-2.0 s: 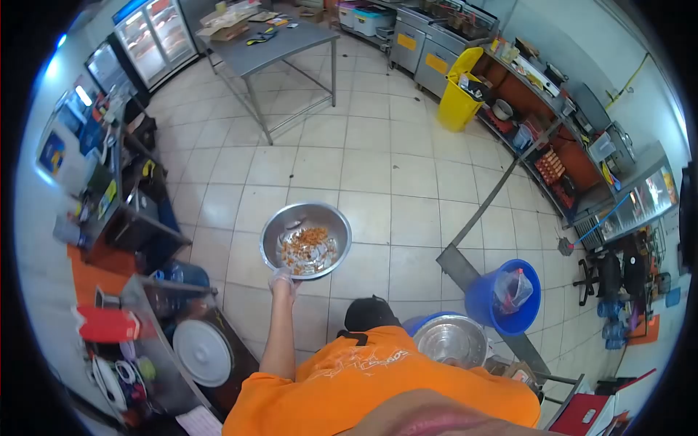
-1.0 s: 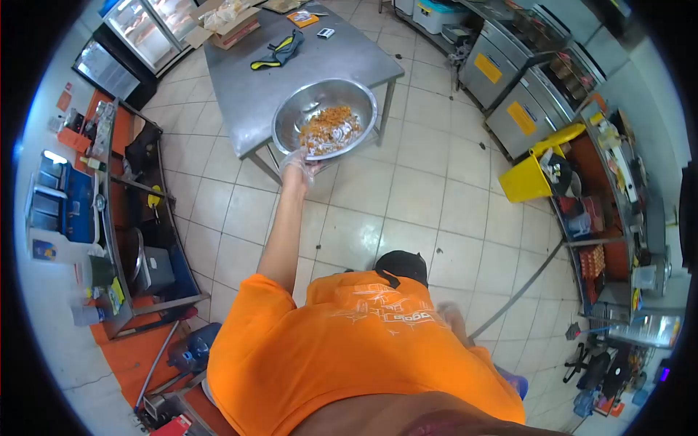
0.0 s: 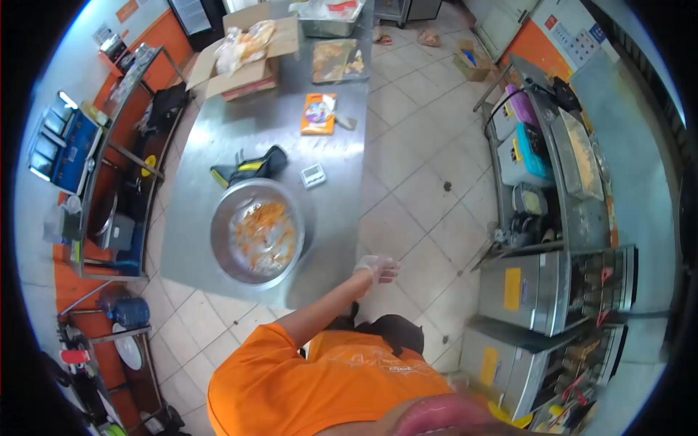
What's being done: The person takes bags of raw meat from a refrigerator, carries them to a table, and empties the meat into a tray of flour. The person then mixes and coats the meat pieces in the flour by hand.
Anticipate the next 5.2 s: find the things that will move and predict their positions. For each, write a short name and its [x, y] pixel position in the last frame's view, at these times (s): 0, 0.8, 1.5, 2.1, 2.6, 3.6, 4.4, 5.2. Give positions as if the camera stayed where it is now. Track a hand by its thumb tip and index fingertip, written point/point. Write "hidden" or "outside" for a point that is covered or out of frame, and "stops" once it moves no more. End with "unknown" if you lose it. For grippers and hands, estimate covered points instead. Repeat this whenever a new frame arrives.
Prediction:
left hand: [388, 260]/[394, 265] [380, 152]/[381, 151] [438, 38]/[438, 38] outside outside outside outside outside
right hand: [443, 360]/[445, 361] [495, 138]/[493, 139] [492, 95]/[493, 98] [450, 42]/[449, 43] outside outside outside outside

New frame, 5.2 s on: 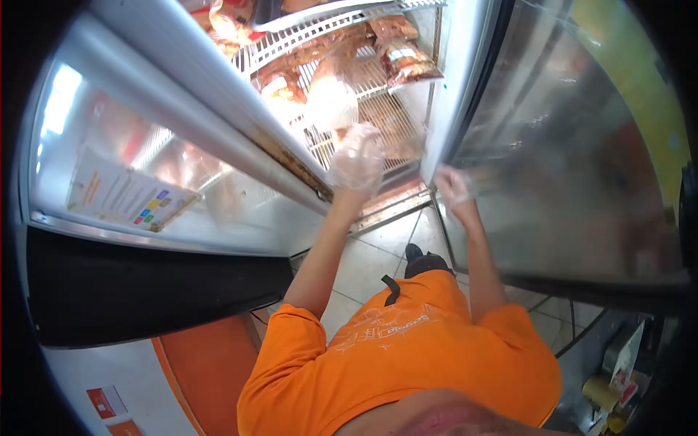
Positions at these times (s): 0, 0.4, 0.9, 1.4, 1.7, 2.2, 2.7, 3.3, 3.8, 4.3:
left hand: [375, 150]/[378, 133] [333, 101]/[323, 91] [332, 94]/[326, 95] [343, 96]/[326, 91] [341, 74]/[328, 76] [336, 73]/[328, 73] [343, 70]/[337, 71] [332, 67]/[328, 67] [332, 63]/[330, 66] [334, 75]/[329, 82]
right hand: [442, 178]/[441, 175] [379, 34]/[391, 27] [386, 35]/[392, 25] [393, 36]/[398, 27] [396, 37]/[401, 28] [398, 38]/[403, 28] [379, 28]/[385, 15] [297, 44]/[303, 30] [295, 32]/[302, 18] unknown

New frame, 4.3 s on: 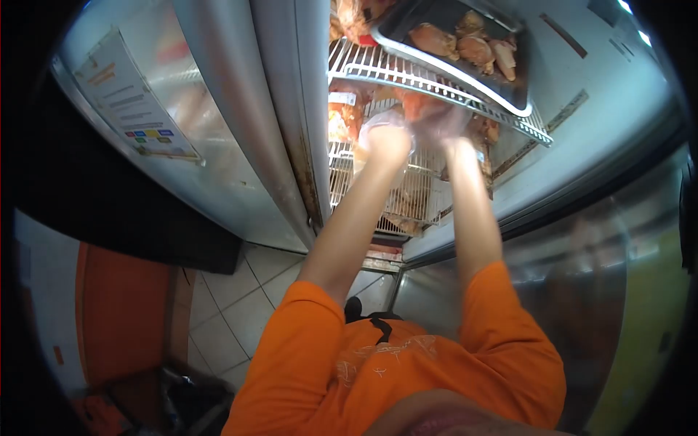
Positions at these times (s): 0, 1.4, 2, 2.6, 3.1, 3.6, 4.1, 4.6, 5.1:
long bag of reddish raw meat: hidden [432, 178] [420, 102] [417, 98] [414, 99] hidden hidden hidden hidden
left hand: [404, 131]/[395, 132] [413, 137]/[402, 136] [356, 113]/[346, 92] [371, 103]/[340, 89] [332, 99]/[332, 96] [357, 108]/[347, 95] [369, 130]/[347, 99] [368, 103]/[338, 91] [368, 101]/[351, 91]

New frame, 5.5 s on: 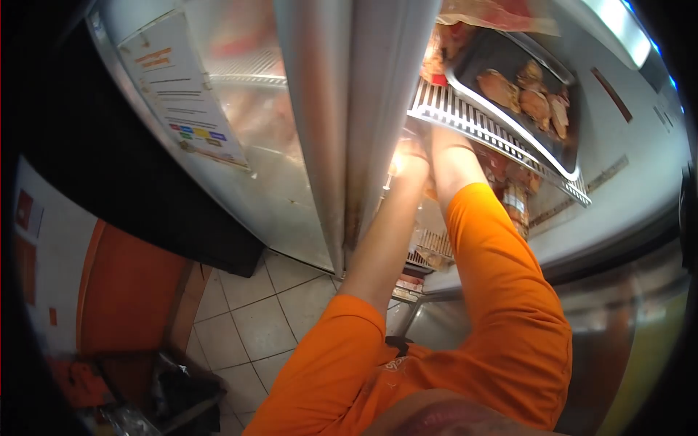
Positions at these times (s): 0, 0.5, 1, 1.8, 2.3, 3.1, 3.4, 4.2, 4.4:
rectangular bag of raw meat pieces: hidden hidden [476, 165] [461, 228] [415, 279] [287, 312] [268, 308] [259, 303] [252, 301]
bag of raw meat with white label: [406, 150] [408, 151] [407, 147] [417, 161] [417, 161] [408, 153] [437, 151] [481, 245] [445, 276]
left hand: [421, 135]/[408, 122] [418, 135]/[406, 121] [416, 139]/[406, 121] [458, 216]/[457, 223] [393, 279]/[405, 256] [260, 327]/[274, 296] [242, 321]/[254, 293] [235, 314]/[248, 288] [226, 311]/[242, 288]
right hand: [423, 123]/[429, 128] [426, 116]/[428, 122] [499, 158]/[487, 153] [470, 275]/[473, 236] [444, 309]/[444, 278] [388, 123]/[386, 128] [448, 130]/[433, 124] [497, 271]/[477, 243] [458, 293]/[451, 269]

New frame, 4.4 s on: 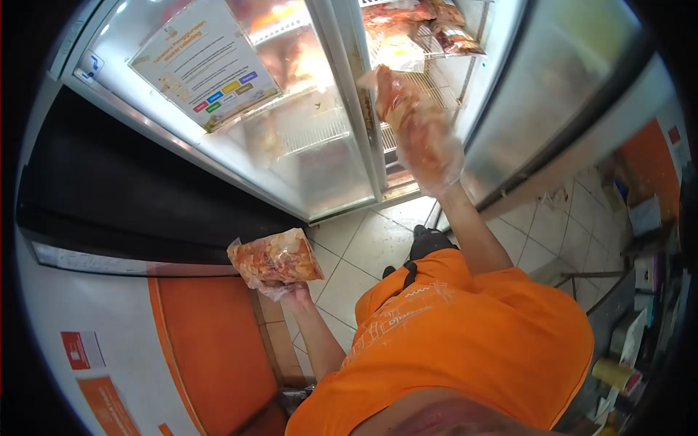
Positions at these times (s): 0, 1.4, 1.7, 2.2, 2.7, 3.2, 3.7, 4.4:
rectangular bag of raw meat pieces: [275, 259] [538, 167] [599, 157] [655, 200] [672, 224] hidden hidden hidden
bag of raw meat with white label: [414, 125] [663, 225] [664, 278] [661, 294] [668, 296] hidden hidden hidden
left hand: [254, 280]/[263, 254] [561, 159]/[562, 158] [614, 141]/[612, 151] [664, 189]/[663, 197] [678, 213]/[677, 221] unknown
right hand: [446, 138]/[423, 119] [657, 250]/[657, 227] [660, 302]/[662, 284] [657, 311]/[659, 299] [667, 304]/[666, 298] unknown

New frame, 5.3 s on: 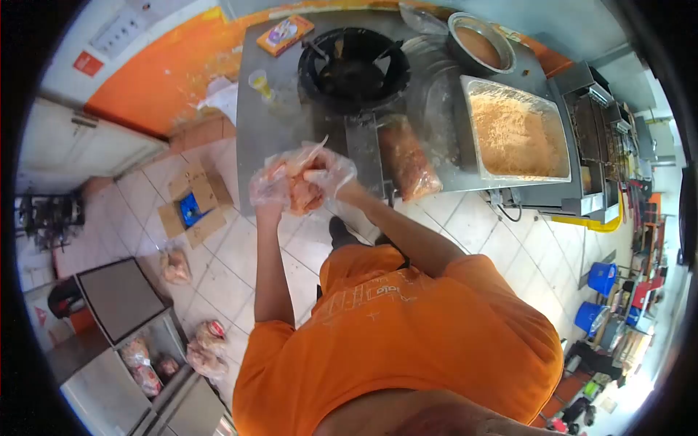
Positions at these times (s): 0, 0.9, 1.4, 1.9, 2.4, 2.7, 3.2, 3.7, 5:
bag of raw meat with white label: [301, 181] [294, 160] [306, 156] [310, 153] [304, 141] [303, 135] [289, 132] [305, 154] [273, 179]
left hand: [280, 172]/[280, 168] [291, 155]/[287, 152] [297, 148]/[290, 143] [301, 147]/[297, 140] [292, 146]/[284, 132] [289, 150]/[286, 141] [276, 151]/[271, 140] [292, 124]/[296, 125] [270, 190]/[259, 180]
right hand: [308, 174]/[304, 154] [292, 144]/[286, 148] [300, 142]/[296, 137] [304, 138]/[307, 136] [295, 120]/[300, 112] [292, 125]/[290, 114] [292, 117]/[296, 122] [303, 115]/[305, 110] [271, 182]/[279, 161]

